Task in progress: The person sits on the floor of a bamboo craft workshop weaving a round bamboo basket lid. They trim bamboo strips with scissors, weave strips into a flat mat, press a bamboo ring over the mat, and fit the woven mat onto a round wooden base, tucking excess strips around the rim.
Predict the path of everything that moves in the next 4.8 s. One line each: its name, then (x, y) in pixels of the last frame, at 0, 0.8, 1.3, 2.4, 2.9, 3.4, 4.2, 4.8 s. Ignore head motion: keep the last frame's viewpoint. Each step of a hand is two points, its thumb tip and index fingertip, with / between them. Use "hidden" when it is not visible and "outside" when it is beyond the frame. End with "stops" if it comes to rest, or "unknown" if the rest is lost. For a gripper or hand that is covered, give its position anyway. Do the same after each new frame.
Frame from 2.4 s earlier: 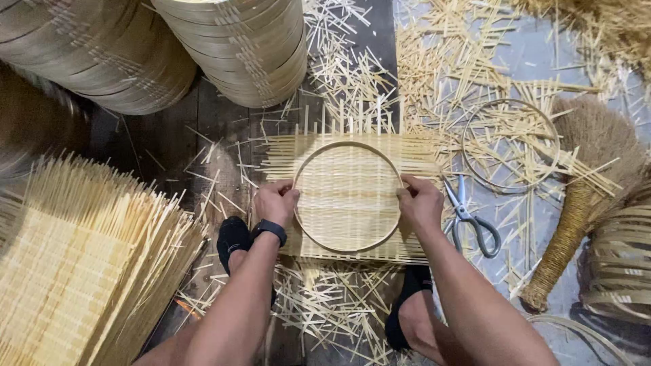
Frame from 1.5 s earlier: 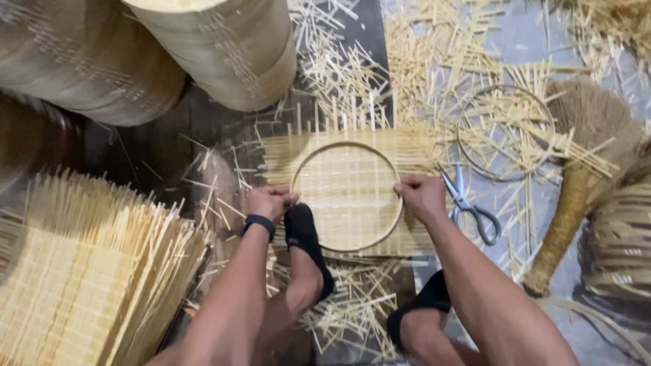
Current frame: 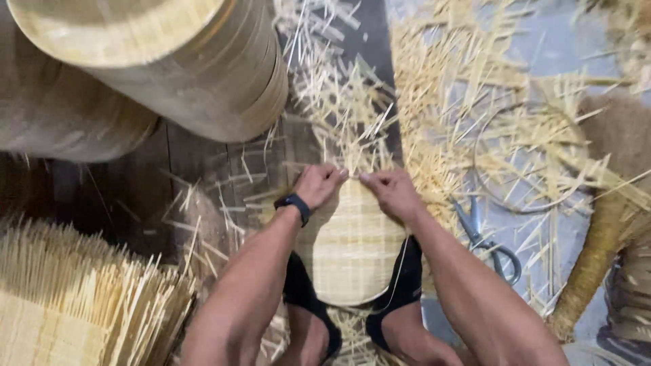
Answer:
woven bamboo mat: (352, 240) (347, 240) (377, 234) (349, 186) (358, 197) (366, 192) (305, 225) (324, 198)
bamboo ring: (353, 242) (347, 239) (378, 228) (356, 251) (361, 260) (363, 261) (362, 267) (357, 261)
round wooden base: hidden hidden (373, 250) (356, 251) (361, 259) (363, 261) (362, 267) (359, 260)
scissors: (482, 244) (482, 244) (482, 244) (431, 250) (425, 230) (420, 226) (408, 219) (428, 231)
left hand: (345, 170)/(334, 184) (305, 179)/(300, 199) (358, 241)/(332, 233) (382, 257)/(351, 208) (386, 274)/(364, 218) (379, 290)/(375, 233) (382, 303)/(382, 257) (380, 296)/(377, 237)
right hand: (364, 178)/(362, 185) (361, 176)/(365, 186) (518, 260)/(518, 257) (433, 272)/(453, 256) (431, 249)/(452, 232) (440, 243)/(448, 231) (438, 240)/(440, 220) (444, 255)/(454, 238)

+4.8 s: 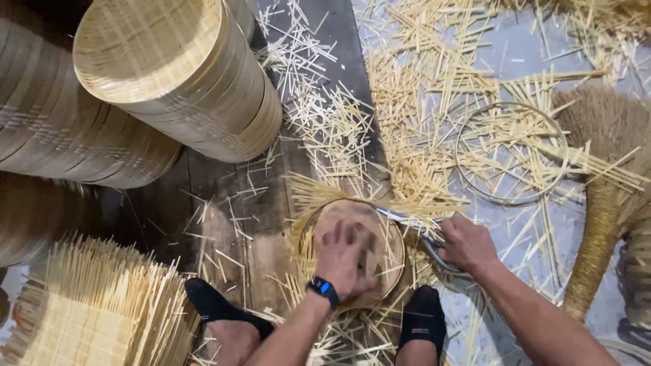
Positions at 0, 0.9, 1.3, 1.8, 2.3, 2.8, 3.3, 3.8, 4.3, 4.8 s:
woven bamboo mat: (317, 196) (342, 199) (342, 203) (355, 214) (377, 208) hidden hidden hidden hidden hidden
bamboo ring: (351, 253) (350, 256) (347, 253) (353, 259) (349, 258) (339, 258) (341, 258) (342, 262) (341, 264) (337, 261)
round wooden base: (353, 252) (352, 258) (348, 254) (355, 261) (350, 259) (340, 258) (341, 259) (343, 262) (342, 265) (338, 261)
scissors: (425, 228) (414, 227) (412, 220) (405, 219) (411, 223) (415, 213) (393, 221) (406, 224) (391, 221) (499, 238)
left hand: (375, 285)/(369, 230) (362, 284)/(369, 228) (362, 269)/(336, 218) (351, 284)/(365, 231) (378, 280)/(363, 240) (370, 264)/(331, 222) (362, 280)/(349, 227) (355, 292)/(361, 236) (353, 292)/(362, 240) (351, 282)/(356, 237)
right hand: (439, 247)/(447, 230) (419, 236)/(435, 210) (425, 234)/(434, 213) (420, 231)/(429, 212) (429, 229)/(429, 216) (432, 230)/(440, 219) (425, 230)/(425, 224) (428, 229)/(429, 227) (424, 223)/(419, 211) (502, 260)/(511, 246)

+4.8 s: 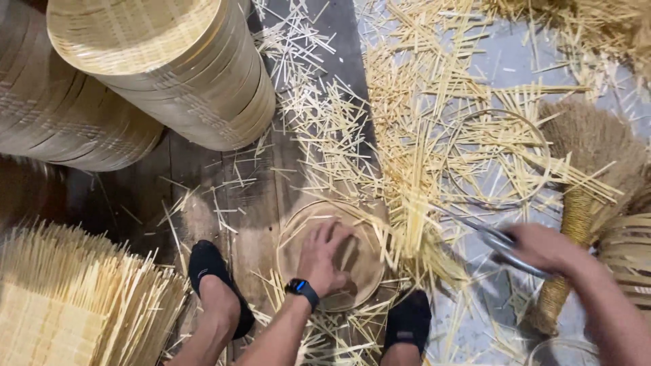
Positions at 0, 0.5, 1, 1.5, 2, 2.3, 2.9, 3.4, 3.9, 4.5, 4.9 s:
woven bamboo mat: hidden hidden hidden hidden hidden hidden hidden hidden (384, 233) (285, 233) (337, 230)
bamboo ring: (331, 255) (328, 246) (334, 251) (342, 254) (345, 256) (349, 247) (339, 237) (356, 229) (383, 237) (284, 231) (337, 229)
round wooden base: (332, 255) (328, 246) (333, 252) (342, 255) (345, 257) (349, 246) (341, 236) (368, 255) (394, 259) (397, 261) (385, 274)
scissors: (491, 237) (472, 206) (427, 205) (436, 222) stops
bunch of bamboo offcuts: (419, 232) (419, 195) (422, 49) stops
left hand: (345, 277)/(351, 232) (348, 250)/(321, 206) (329, 192)/(320, 196) (353, 197)/(343, 198) (300, 237)/(295, 237) (289, 237)/(302, 237) (300, 262)/(302, 266) (352, 234)/(348, 224) (380, 256)/(371, 230) (207, 210)/(215, 209) (277, 249)/(281, 242)
right hand: (493, 259)/(501, 245) (469, 206)/(475, 199) (426, 231)/(441, 217) (386, 247)/(388, 249) (396, 258)/(397, 260) (407, 263)/(403, 256) (386, 262)/(385, 263) (346, 270)/(376, 241) (379, 275)/(398, 237) (422, 258)/(401, 249) (392, 273)/(382, 265)

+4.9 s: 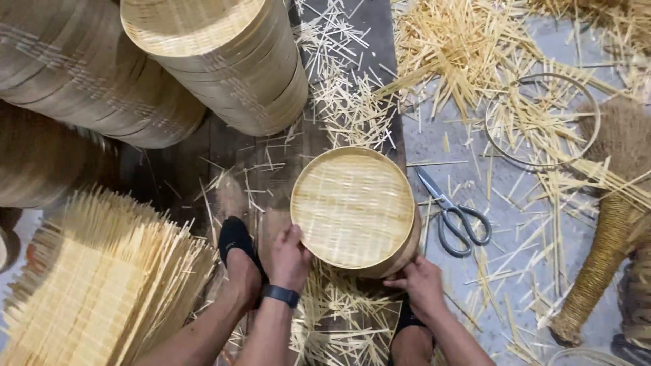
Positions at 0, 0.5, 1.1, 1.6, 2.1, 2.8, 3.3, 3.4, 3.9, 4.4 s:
woven bamboo mat: (353, 208) (363, 198) outside outside (172, 20) stops
bamboo ring: (353, 208) (363, 198) outside outside (172, 20) stops
round wooden base: (397, 254) (359, 215) (359, 215) (359, 215) (359, 215) (359, 215) hidden hidden hidden hidden
woven bamboo mat: hidden hidden hidden hidden (83, 275) (69, 271) (352, 230) (353, 220) (352, 221) (359, 214)
left hand: (295, 224)/(299, 219) (350, 250)/(348, 225) (180, 26)/(206, 25) (194, 43)/(205, 31) (149, 277)/(133, 263) (110, 308)/(104, 291) (351, 311)/(361, 285) (362, 301)/(361, 274) (330, 241)/(305, 221) (333, 241)/(310, 219)
right hand: (404, 257)/(395, 249) (415, 272)/(410, 262) (416, 268)/(412, 260) (416, 269)/(412, 263) (403, 253)/(397, 259) (391, 264)/(384, 262) (451, 240)/(434, 237) (436, 246)/(434, 244) (391, 246)/(408, 220) (397, 244)/(413, 219)

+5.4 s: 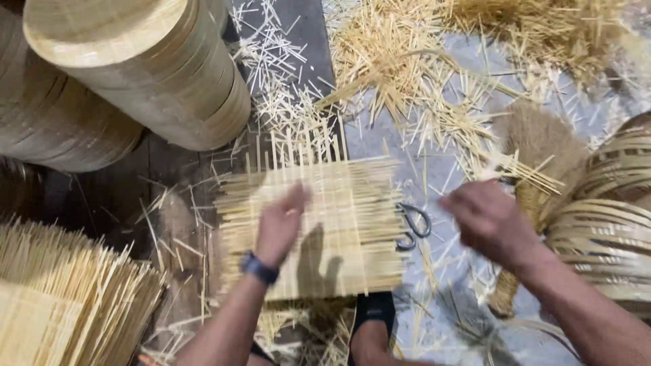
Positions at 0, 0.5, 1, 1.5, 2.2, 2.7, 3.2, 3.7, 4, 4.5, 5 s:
bamboo ring: (437, 112) (381, 299) (371, 348) outside (352, 249) (320, 231) (321, 237) (321, 230) (325, 232) (333, 237) (332, 224)
woven bamboo mat: (310, 226) (310, 226) (310, 226) (310, 226) (310, 226) (310, 226) (310, 226) (310, 226) (310, 226) (322, 226) (325, 209)
left hand: (306, 192)/(298, 183) (301, 241)/(306, 264) (313, 259)/(327, 275) (305, 233)/(315, 291) (269, 214)/(280, 233) (265, 234)/(259, 226) (266, 238)/(260, 230) (270, 234)/(262, 231) (270, 229)/(265, 227) (315, 187)/(314, 170) (312, 174)/(312, 172)
right hand: (460, 204)/(442, 200) (417, 214)/(418, 245) (319, 301)/(323, 277) (325, 298)/(336, 292) (426, 211)/(402, 225) (369, 223)/(372, 203) (369, 224)/(375, 217) (374, 222)/(380, 216) (376, 220)/(382, 215) (302, 301)/(300, 256) (304, 282)/(299, 248)

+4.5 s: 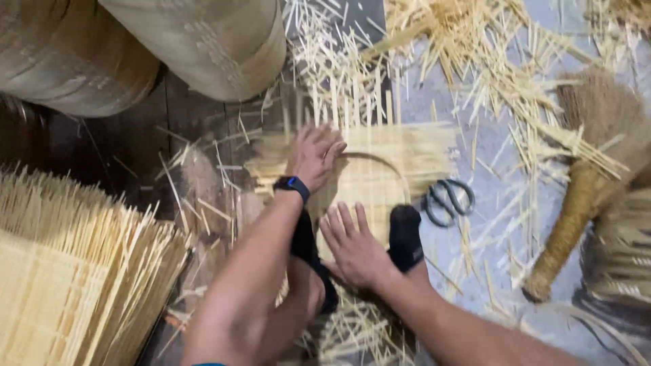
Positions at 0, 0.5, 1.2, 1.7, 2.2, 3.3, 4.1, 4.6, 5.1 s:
round wooden base: hidden hidden hidden hidden hidden (344, 186) (353, 191) (353, 198) (352, 192)
scissors: (442, 199) (442, 199) (442, 199) (442, 199) (442, 199) (433, 199) (431, 194) (428, 174) (426, 181)
bamboo ring: (356, 201) (355, 187) (352, 186) (347, 195) (336, 195) (344, 190) (354, 194) stops
woven bamboo mat: (354, 188) (357, 165) (355, 165) (350, 177) (341, 189) (378, 115) (362, 128) (376, 137) (377, 126)
left hand: (343, 146)/(343, 128) (339, 133)/(338, 130) (345, 117)/(333, 130) (333, 132)/(324, 147) (308, 136)/(308, 145) (354, 203)/(360, 179) (367, 196)/(343, 163) (369, 212)/(353, 164) (364, 225)/(364, 172)
right hand: (323, 264)/(324, 219) (324, 245)/(322, 210) (360, 123)/(360, 123) (371, 135)/(370, 141) (410, 136)/(407, 132) (439, 230)/(438, 220) (439, 216)/(445, 208) (429, 189)/(447, 175) (425, 190)/(438, 181)

